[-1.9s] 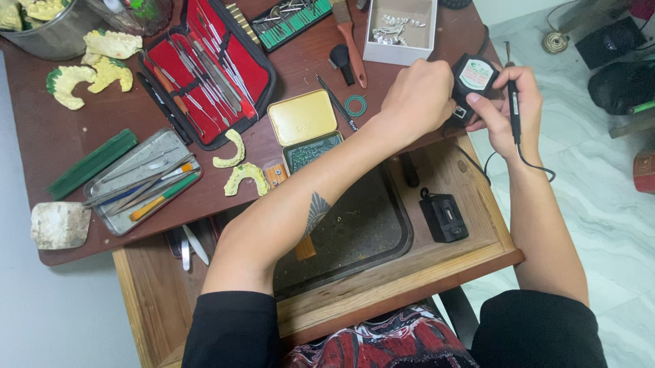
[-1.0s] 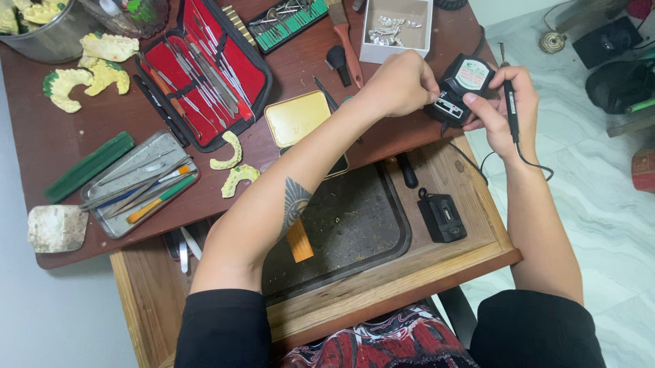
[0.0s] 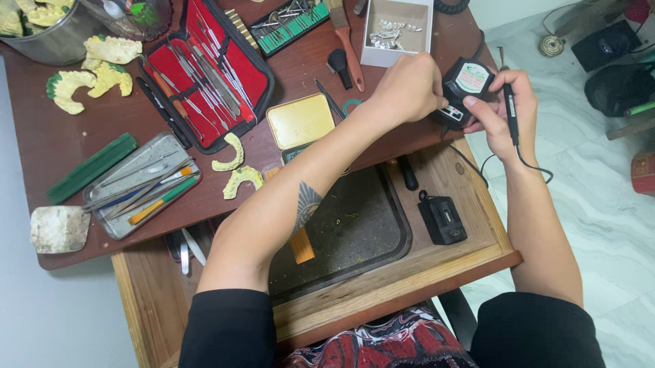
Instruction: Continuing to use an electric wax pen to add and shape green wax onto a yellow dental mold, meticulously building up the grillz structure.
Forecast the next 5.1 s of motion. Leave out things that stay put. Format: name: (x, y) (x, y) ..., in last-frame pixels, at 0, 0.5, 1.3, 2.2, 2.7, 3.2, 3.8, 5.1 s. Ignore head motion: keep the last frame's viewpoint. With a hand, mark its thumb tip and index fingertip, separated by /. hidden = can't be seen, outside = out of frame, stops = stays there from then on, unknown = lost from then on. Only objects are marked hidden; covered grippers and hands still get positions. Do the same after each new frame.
black electric wax pen: (510, 110) (510, 110) (509, 110) (512, 108) (511, 110) (511, 109) (511, 111) (608, 75)
left hand: (444, 105)/(438, 104) (422, 106)/(436, 106) (423, 109)/(423, 118) (426, 107)/(438, 114) (452, 113)/(439, 105) (433, 102)/(441, 104) (442, 103)/(442, 100) (406, 110)/(409, 102)
right hand: (468, 98)/(494, 90) (468, 99)/(495, 91) (467, 99)/(494, 92) (469, 97)/(495, 89) (469, 100)/(495, 90) (469, 99)/(494, 90) (469, 100)/(494, 91) (627, 94)/(591, 81)

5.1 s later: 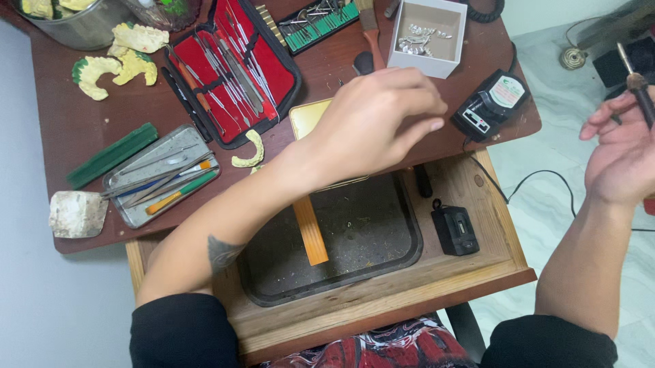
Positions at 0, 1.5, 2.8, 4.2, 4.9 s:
black electric wax pen: (643, 97) (397, 192) (397, 203) stops
left hand: (438, 121)/(441, 113) (325, 194)/(319, 190) (328, 204)/(324, 194) (324, 204)/(316, 201) (323, 208)/(318, 203)
right hand: outside/(623, 101) (351, 204)/(350, 191) (353, 212)/(349, 199) (349, 213)/(348, 203) (354, 212)/(353, 200)

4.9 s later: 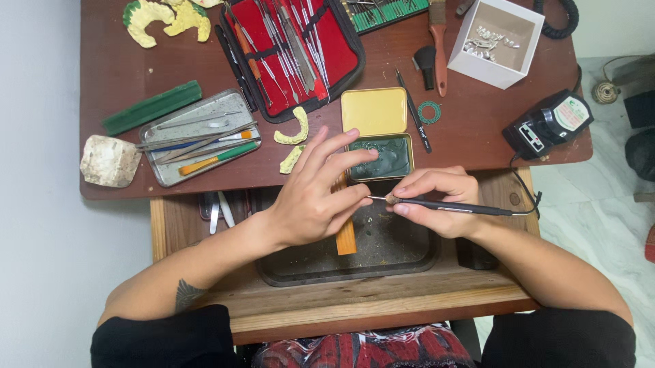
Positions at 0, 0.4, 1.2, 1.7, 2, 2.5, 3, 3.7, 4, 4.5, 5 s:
black electric wax pen: (446, 206) (447, 207) (449, 223) (448, 212) (449, 206) (452, 201) stops
left hand: (370, 199)/(365, 193) (373, 205)/(373, 187) (370, 216)/(367, 216) (371, 205)/(364, 203) (372, 203)/(365, 197) stops
right hand: (395, 208)/(398, 197) (398, 210)/(401, 196) (395, 226)/(397, 222) (396, 213)/(398, 206) (397, 208)/(399, 201) (397, 209)/(401, 192) (400, 211)/(403, 199) (406, 207)/(407, 195) (405, 208)/(407, 196) (405, 213)/(409, 200) (400, 212)/(404, 200)

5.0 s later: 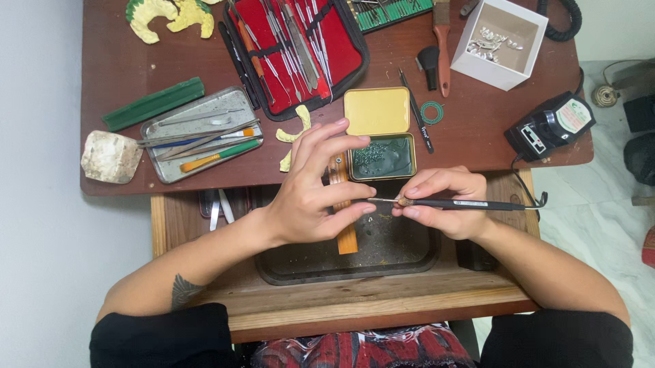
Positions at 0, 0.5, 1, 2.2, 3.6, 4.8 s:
left hand: (376, 205)/(371, 194) (371, 199)/(364, 194) (369, 197)/(365, 195) (374, 202)/(364, 198) (373, 206)/(369, 207) (375, 207)/(374, 203)
right hand: (402, 212)/(406, 199) (409, 210)/(413, 196) (407, 208)/(411, 194) (413, 201)/(413, 189) (413, 199)/(411, 191) (411, 209)/(403, 198)

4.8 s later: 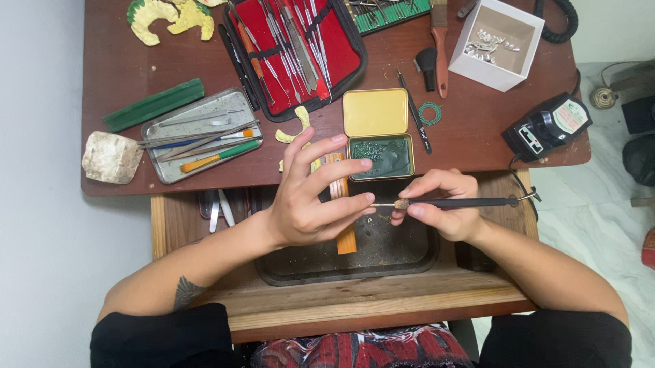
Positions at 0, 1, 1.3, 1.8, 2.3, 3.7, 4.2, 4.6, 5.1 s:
black electric wax pen: (452, 203) (448, 203) (448, 205) (447, 205) (448, 206) (441, 213) (420, 220) (296, 254) (220, 296)
left hand: (374, 207)/(373, 203) (372, 200)/(369, 195) (373, 201)/(370, 194) (373, 201)/(370, 196) (372, 201)/(370, 196) (377, 211)/(374, 200) (377, 215)/(377, 206) (216, 237)/(232, 214) (138, 273)/(154, 248)
right hand: (409, 208)/(401, 198) (402, 207)/(398, 192) (401, 210)/(399, 194) (401, 210)/(399, 194) (400, 210)/(399, 196) (392, 218)/(395, 204) (387, 239)/(393, 199) (489, 252)/(541, 249) unknown

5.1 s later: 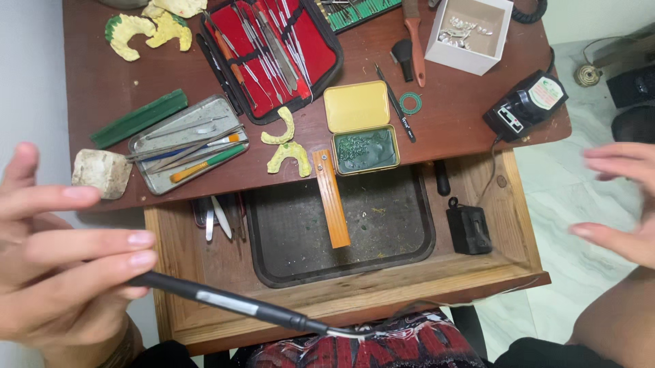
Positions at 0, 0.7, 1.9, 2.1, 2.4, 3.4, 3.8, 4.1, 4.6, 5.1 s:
black electric wax pen: (215, 297) (306, 205) (364, 210) (363, 205) (365, 197) (363, 178) (369, 169) (374, 166) (379, 167) (381, 168)
black wax pen controller with label: (526, 106) (526, 106) (534, 98) (536, 95) (529, 96) stops
left hand: (131, 280)/(147, 255) (250, 208)/(256, 194) (328, 207)/(327, 200) (325, 203)/(324, 197) (321, 199)/(323, 191) (321, 185)/(317, 175) (311, 182)/(308, 173) (306, 177)/(303, 174) stops

